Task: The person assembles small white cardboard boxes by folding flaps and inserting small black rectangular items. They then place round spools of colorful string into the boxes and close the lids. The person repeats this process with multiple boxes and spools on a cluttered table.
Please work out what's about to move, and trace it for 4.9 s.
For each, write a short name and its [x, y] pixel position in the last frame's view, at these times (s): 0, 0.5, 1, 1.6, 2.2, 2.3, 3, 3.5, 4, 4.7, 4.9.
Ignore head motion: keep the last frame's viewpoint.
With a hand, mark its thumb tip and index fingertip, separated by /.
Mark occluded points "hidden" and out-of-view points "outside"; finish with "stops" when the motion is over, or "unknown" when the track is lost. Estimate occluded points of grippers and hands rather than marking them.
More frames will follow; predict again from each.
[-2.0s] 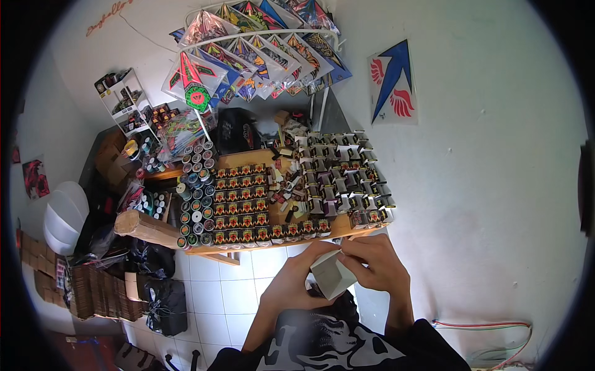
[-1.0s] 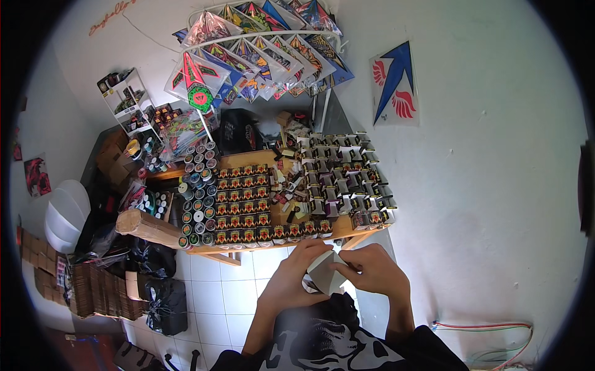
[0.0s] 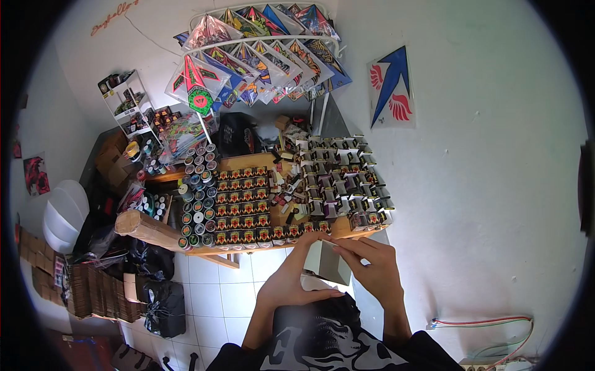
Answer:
black printed cardboard box with white interior: [326, 264] [309, 256] [298, 218] [293, 189] [268, 209] [266, 208] [269, 216] [270, 212] [274, 213] stops
small brownish rectangular insert: hidden hidden hidden hidden hidden hidden [281, 200] [271, 192] [270, 198] hidden hidden
left hand: [336, 294]/[326, 234] [292, 249]/[300, 229] [285, 238]/[291, 194] [310, 201]/[288, 173] [282, 216]/[263, 196] [280, 215]/[260, 195] [282, 222]/[264, 205] [281, 221]/[264, 201] [285, 223]/[269, 201] stops
right hand: [339, 252]/[336, 241] [316, 241]/[315, 232] [303, 204]/[303, 198] [302, 173]/[299, 172] [290, 194]/[288, 191] [289, 192]/[287, 189] [283, 207]/[283, 201] [278, 191]/[276, 188] [276, 199]/[277, 196] [279, 206]/[273, 191] [280, 207]/[271, 191]

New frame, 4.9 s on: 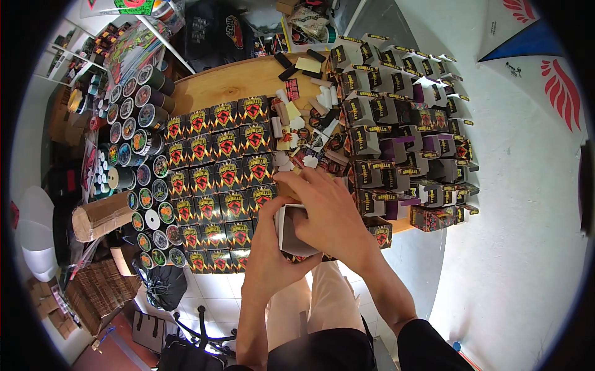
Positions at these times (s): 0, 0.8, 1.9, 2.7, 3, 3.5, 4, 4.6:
black printed cardboard box with white interior: [297, 230] [300, 232] [279, 220] [282, 220] [286, 223] [300, 235] [284, 217] [285, 204]
small brownish rectangular insert: hidden hidden [277, 202] [276, 206] [280, 204] [280, 201] [280, 199] [283, 186]
small white rectangular insert: [307, 185] [307, 185] [307, 185] [300, 205] [284, 213] [283, 214] [282, 215] [283, 204]
left hand: [324, 255]/[287, 198] [322, 255]/[288, 199] [301, 236]/[266, 192] [306, 238]/[264, 193] [313, 244]/[270, 193] [321, 257]/[289, 205] [304, 233]/[271, 189] [307, 220]/[275, 176]
right hand: [305, 212]/[282, 175] [313, 217]/[293, 179] [322, 184]/[320, 169] [316, 214]/[321, 205] [295, 226]/[297, 215] [306, 218]/[289, 188] [306, 147]/[305, 139] [310, 154]/[311, 143]

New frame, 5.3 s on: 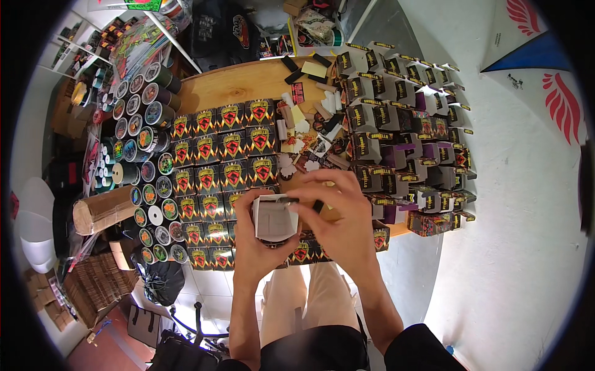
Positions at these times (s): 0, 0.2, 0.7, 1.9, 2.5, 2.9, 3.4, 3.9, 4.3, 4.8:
black printed cardboard box with white interior: [276, 218] [286, 225] [291, 235] outside outside hidden [52, 272] [90, 225] [89, 229] [53, 275]
round black printed sticker: [287, 200] [282, 225] [290, 227] outside hidden hidden [50, 264] [90, 218] [90, 221] [54, 274]
left hand: [299, 231]/[264, 191] [309, 242]/[272, 195] [315, 253]/[279, 203] outside unknown
right hand: [297, 207]/[296, 191] [292, 228]/[288, 220] [301, 238]/[304, 232] outside unknown

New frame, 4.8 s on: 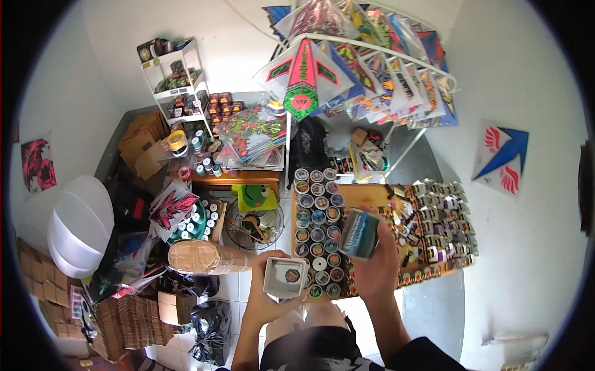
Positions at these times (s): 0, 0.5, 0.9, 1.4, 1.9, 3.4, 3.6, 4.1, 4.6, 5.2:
black printed cardboard box with white interior: [285, 277] [281, 304] [267, 312] [275, 313] [272, 315] [274, 320] [275, 319] [287, 311] [294, 307] [299, 310]
spool of teal string: [359, 234] [310, 312] [275, 332] [276, 338] [268, 337] [272, 329] [273, 330] [286, 318] [293, 312] [297, 316]
left hand: [307, 294]/[279, 255] [312, 316]/[275, 273] [300, 323]/[253, 278] [306, 324]/[258, 278] [303, 326]/[255, 283] [303, 317]/[252, 297] [303, 319]/[256, 290] [311, 319]/[271, 279] [321, 323]/[277, 278] [321, 325]/[285, 282]
right hand: [374, 227]/[363, 207] [316, 333]/[310, 284] [285, 348]/[256, 309] [310, 336]/[249, 341] [284, 340]/[263, 323] [276, 322]/[282, 310] [273, 322]/[276, 311] [284, 306]/[281, 297] [297, 315]/[285, 294] [299, 329]/[289, 299]

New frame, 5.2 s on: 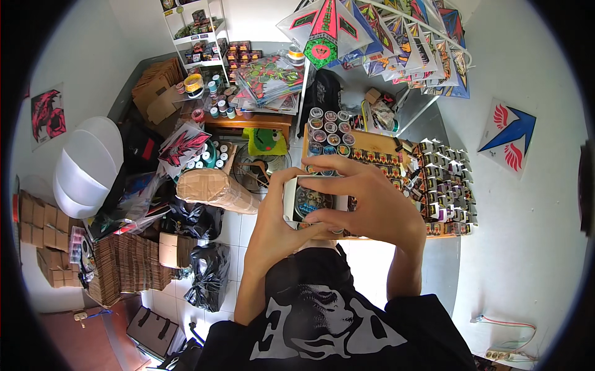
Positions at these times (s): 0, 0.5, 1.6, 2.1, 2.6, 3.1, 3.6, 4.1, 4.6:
black printed cardboard box with white interior: [313, 200] [310, 202] [313, 199] [348, 203] [400, 187] [437, 205] [458, 211] [464, 215] [472, 218]
spool of teal string: [312, 201] [311, 202] [312, 199] [347, 203] [399, 189] hidden hidden hidden hidden
left hand: [332, 227]/[303, 173] [324, 231]/[297, 174] [324, 231]/[299, 170] [351, 230]/[338, 173] [394, 223]/[378, 163] [431, 228]/[439, 205] [451, 235]/[463, 216] [459, 244]/[469, 220] [457, 244]/[469, 226]
right hand: [314, 216]/[306, 185] [320, 219]/[294, 190] [343, 192]/[335, 165] [376, 202]/[348, 179] [418, 193]/[393, 173] [451, 208]/[433, 184] [472, 217]/[451, 194] [476, 227]/[462, 187] [497, 196]/[483, 179]

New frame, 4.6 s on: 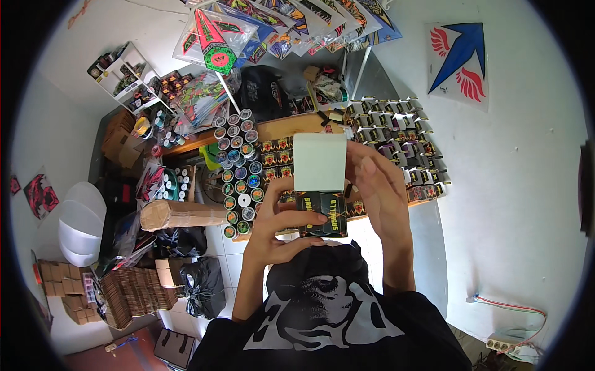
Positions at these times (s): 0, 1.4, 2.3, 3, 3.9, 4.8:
black printed cardboard box with white interior: [321, 208] [328, 216] [334, 214] [338, 211] [331, 207] [330, 205]
left hand: [323, 243]/[324, 218] [328, 247]/[328, 229] [329, 255]/[327, 230] [333, 248]/[334, 223] [324, 224]/[293, 176] [326, 219]/[287, 167]
right hand: [362, 161]/[336, 140] [331, 170]/[301, 170] [323, 180]/[314, 171] [359, 152]/[319, 134] [361, 196]/[352, 186] [362, 221]/[349, 213]

